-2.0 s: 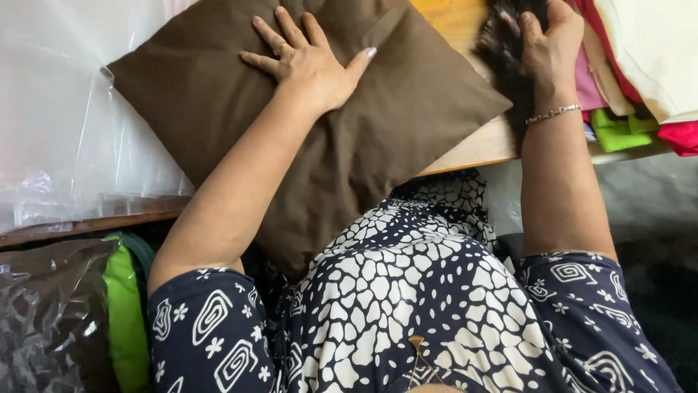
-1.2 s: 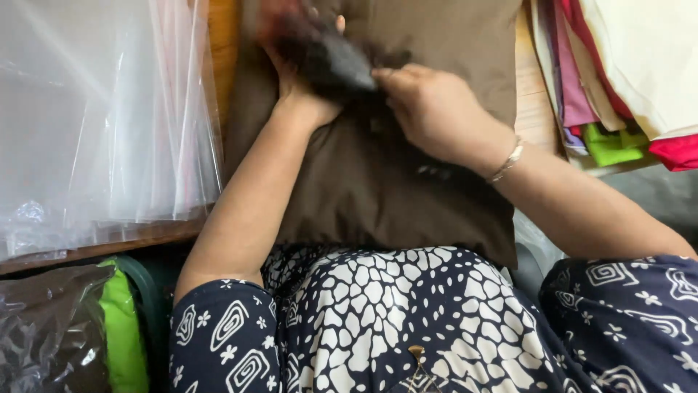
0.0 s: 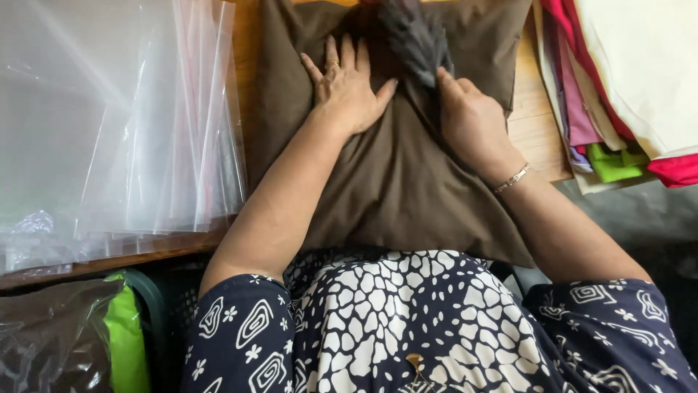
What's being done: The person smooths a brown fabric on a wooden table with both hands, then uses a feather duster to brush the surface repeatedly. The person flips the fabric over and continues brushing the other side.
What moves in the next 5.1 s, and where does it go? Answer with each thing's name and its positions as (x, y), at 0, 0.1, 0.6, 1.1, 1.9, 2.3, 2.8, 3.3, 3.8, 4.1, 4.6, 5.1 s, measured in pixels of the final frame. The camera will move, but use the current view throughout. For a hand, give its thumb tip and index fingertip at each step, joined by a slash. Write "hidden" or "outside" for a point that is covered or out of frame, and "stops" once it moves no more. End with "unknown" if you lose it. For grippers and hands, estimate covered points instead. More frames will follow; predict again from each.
brown fabric cushion: (387, 126) (382, 121) (387, 115) (388, 116) (381, 116) (384, 119) (384, 114) (382, 110) (388, 120) (385, 117) stops
black and red feather duster: (431, 63) (413, 83) (481, 43) (414, 66) (469, 52) outside (484, 60) (383, 92) (509, 62) (410, 121) (488, 56) (492, 61)
left hand: (395, 83)/(361, 43) (386, 77)/(355, 41) (397, 64)/(334, 31) (385, 60)/(329, 21) (417, 76)/(398, 25) (417, 90)/(399, 38) (414, 82)/(396, 32) (394, 64)/(358, 0) (401, 64)/(370, 10) (398, 63)/(358, 8) (406, 71)/(388, 21) (399, 90)/(392, 64)
right hand: (449, 100)/(440, 71) (437, 112)/(426, 83) (497, 77)/(493, 71) (444, 93)/(434, 58) (485, 73)/(476, 60) (495, 22)/outside (504, 90)/(500, 58) (424, 127)/(406, 91) (511, 100)/(516, 65) (440, 158)/(423, 121) (490, 96)/(495, 60) (504, 94)/(505, 74)

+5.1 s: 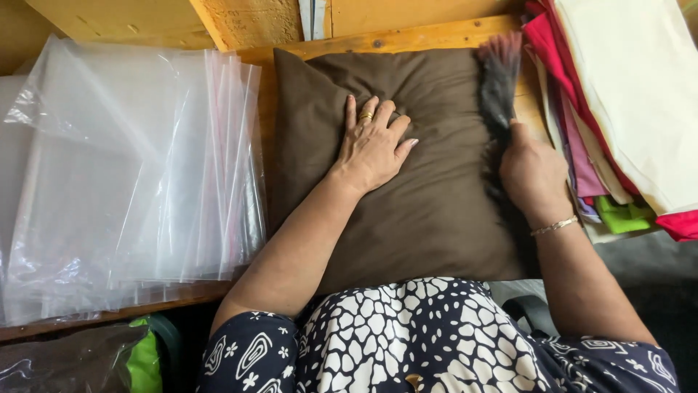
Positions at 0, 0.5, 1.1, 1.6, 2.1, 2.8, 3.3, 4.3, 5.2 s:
brown fabric cushion: (398, 167) (399, 172) (398, 169) (398, 176) (401, 171) (396, 175) (396, 173) (380, 185) (410, 179)
black and red feather duster: (499, 118) (431, 161) (435, 156) (473, 136) (507, 130) (454, 148) (462, 139) (520, 181) (463, 115)
left hand: (412, 145)/(405, 121) (409, 147)/(405, 111) (409, 145)/(404, 110) (410, 143)/(408, 103) (412, 144)/(409, 105) (407, 141)/(398, 99) (420, 192)/(366, 139) (427, 171)/(383, 118) (411, 169)/(368, 112)
right hand: (512, 149)/(511, 130) (455, 188)/(444, 160) (460, 181)/(453, 149) (480, 166)/(481, 137) (520, 164)/(517, 136) (452, 178)/(474, 132) (464, 168)/(478, 137) (523, 215)/(531, 179) (477, 130)/(462, 110)

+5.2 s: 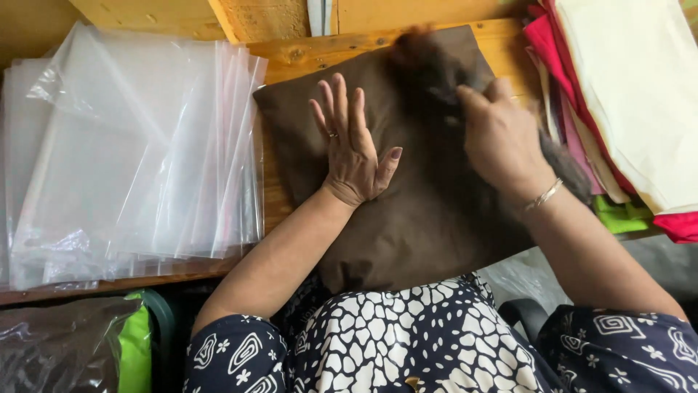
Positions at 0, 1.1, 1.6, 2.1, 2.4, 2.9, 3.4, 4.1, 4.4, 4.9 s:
brown fabric cushion: (398, 158) (382, 149) (350, 162) (366, 165) (388, 171) (387, 165) (388, 164) (390, 169) stops
black and red feather duster: (456, 100) (487, 78) (450, 124) (477, 134) (498, 96) (496, 108) (428, 122) (440, 96) (449, 104) (529, 90)
left hand: (399, 149)/(357, 90) (391, 162)/(343, 125) (354, 122)/(326, 90) (359, 130)/(320, 102) (374, 136)/(344, 106) (381, 118)/(358, 86) (378, 123)/(366, 83) (379, 122)/(372, 95) (380, 124)/(372, 91) (377, 123)/(366, 91)
right hand: (469, 116)/(455, 97) (506, 91)/(498, 66) (483, 146)/(462, 117) (475, 156)/(491, 121) (500, 118)/(512, 81) (520, 138)/(515, 135) (453, 142)/(438, 122) (454, 118)/(449, 100) (464, 120)/(455, 109) (526, 109)/(538, 101)

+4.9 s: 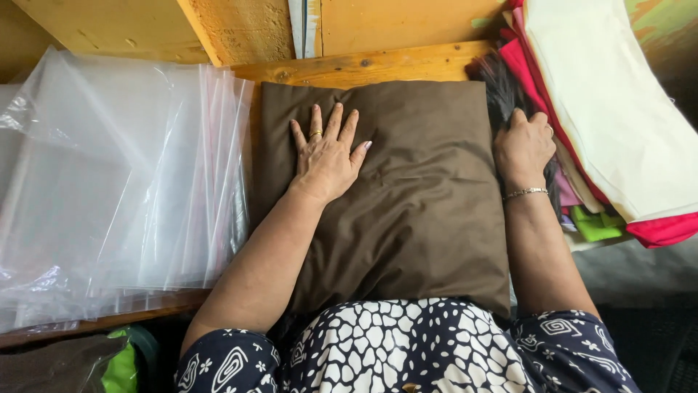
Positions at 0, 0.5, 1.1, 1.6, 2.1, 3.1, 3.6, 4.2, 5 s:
brown fabric cushion: (380, 191) (377, 190) (370, 190) (368, 191) (370, 190) (375, 193) (380, 193) (395, 171) (346, 161)
black and red feather duster: (507, 109) (522, 141) (522, 141) (522, 141) (522, 141) (522, 141) (522, 141) (517, 134) (511, 125)
left hand: (367, 143)/(355, 112) (366, 143)/(352, 112) (361, 143)/(345, 114) (362, 146)/(345, 116) (361, 146)/(345, 116) (361, 146)/(340, 115) (385, 168)/(341, 112) (335, 136)/(354, 138) (373, 150)/(349, 112)
right hand: (505, 126)/(516, 119) (459, 149)/(485, 137) (432, 155)/(463, 130) (435, 156)/(462, 133) (437, 156)/(462, 132) (446, 158)/(458, 148) (451, 160)/(471, 132) (479, 227)/(503, 221) (522, 164)/(524, 134)

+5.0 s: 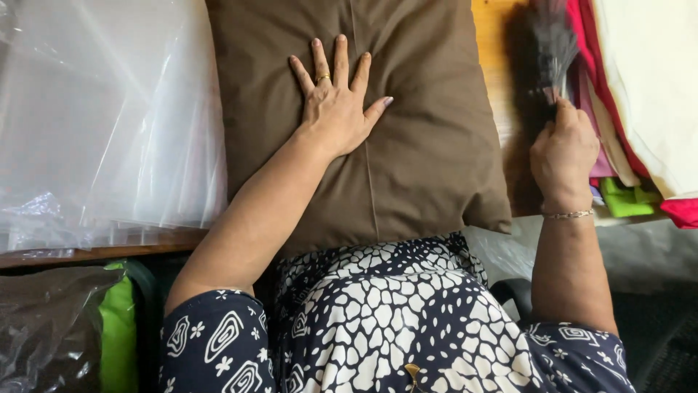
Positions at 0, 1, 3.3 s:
black and red feather duster: (548, 82) (394, 150) (471, 90)
left hand: (389, 98)/(366, 52) (366, 93)/(329, 23) unknown
right hand: (552, 128)/(560, 93) (428, 168)/(409, 141) (510, 108)/(497, 86)

